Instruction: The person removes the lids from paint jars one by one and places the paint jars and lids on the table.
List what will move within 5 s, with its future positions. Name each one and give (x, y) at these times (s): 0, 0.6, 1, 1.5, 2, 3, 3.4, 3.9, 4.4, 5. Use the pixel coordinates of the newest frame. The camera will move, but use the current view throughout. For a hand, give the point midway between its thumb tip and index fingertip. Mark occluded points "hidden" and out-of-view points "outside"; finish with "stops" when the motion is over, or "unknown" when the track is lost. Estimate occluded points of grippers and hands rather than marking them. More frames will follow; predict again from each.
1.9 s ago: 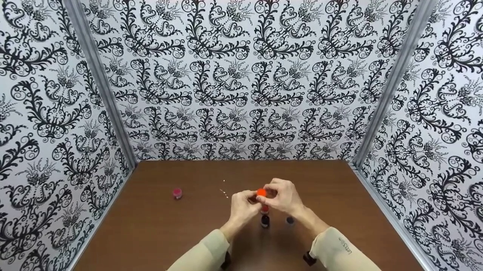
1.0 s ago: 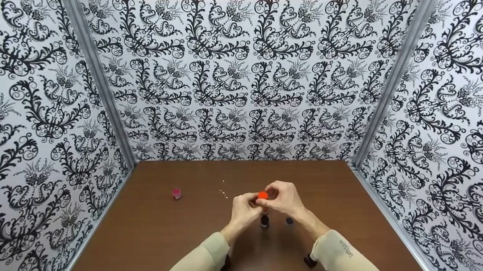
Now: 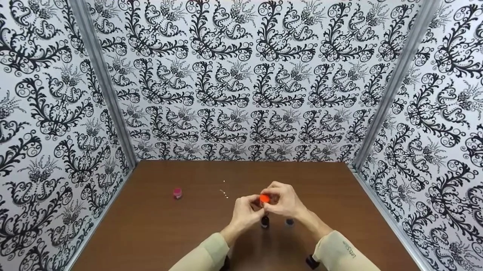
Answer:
orange paint jar: (262, 202) (263, 205) (264, 209) (265, 218) (266, 226) (267, 232) stops
orange jar lid: (265, 198) (271, 198) (278, 203) (283, 211) (286, 221) (291, 232) stops
left hand: (268, 207) (269, 208) (269, 213) (269, 224) (271, 234) (270, 239) (268, 239) (264, 239) (250, 219) (232, 210)
right hand: (264, 202) (271, 201) (278, 206) (283, 214) (286, 225) (293, 238) (294, 239) (291, 228) (278, 213) (260, 198)

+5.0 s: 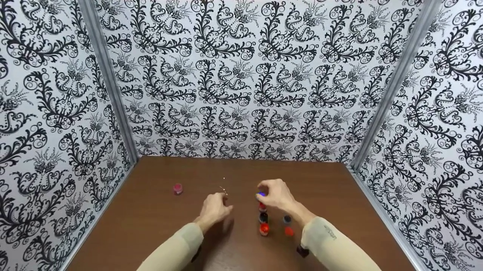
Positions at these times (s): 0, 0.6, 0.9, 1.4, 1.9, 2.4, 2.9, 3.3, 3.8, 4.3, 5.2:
pink paint jar: (178, 191) (178, 191) (178, 191) (178, 191) (177, 190) (178, 190) (178, 190) (177, 190) (177, 190) (180, 188) (202, 183)
pink jar lid: (177, 187) (177, 187) (177, 187) (177, 187) (176, 186) (178, 186) (177, 186) (176, 186) (176, 186) (179, 184) (203, 179)
left hand: (231, 206) (209, 202) (199, 197) (182, 191) (174, 194) (177, 192) (179, 191) (179, 191) (179, 191) (183, 191) (207, 183)
right hand: (259, 195) (242, 190) (235, 192) (225, 195) (219, 196) (215, 199) (215, 201) (216, 201) (217, 201) (218, 196) (225, 195)

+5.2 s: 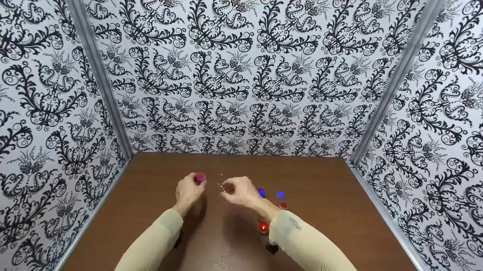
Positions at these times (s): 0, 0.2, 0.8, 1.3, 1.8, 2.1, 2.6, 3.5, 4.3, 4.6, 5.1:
pink paint jar: (199, 181) (207, 181) (223, 184) (234, 190) (240, 189) (243, 190) (247, 192) (247, 191) (250, 191) (248, 189) (247, 187)
pink jar lid: (200, 177) (208, 177) (225, 179) (237, 184) (243, 184) (246, 185) (250, 188) (250, 186) (252, 187) (251, 184) (250, 183)
left hand: (204, 180) (212, 181) (228, 186) (239, 192) (244, 191) (247, 192) (255, 196) (253, 193) (256, 193) (255, 190) (253, 189)
right hand: (223, 193) (224, 192) (229, 184) (236, 190) (241, 188) (244, 191) (249, 192) (251, 191) (253, 190) (256, 185) (249, 187)

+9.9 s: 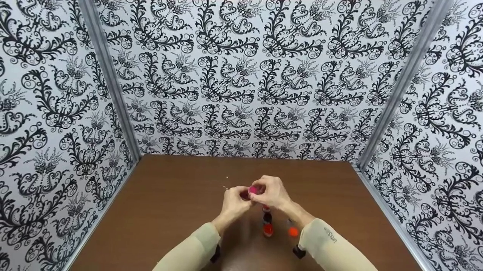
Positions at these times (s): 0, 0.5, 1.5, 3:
pink paint jar: (248, 195) (245, 193) (230, 186) (222, 201)
pink jar lid: (253, 190) (253, 188) (249, 190) (240, 203)
left hand: (255, 198) (250, 196) (237, 188) (226, 206)
right hand: (253, 194) (253, 192) (248, 193) (243, 208)

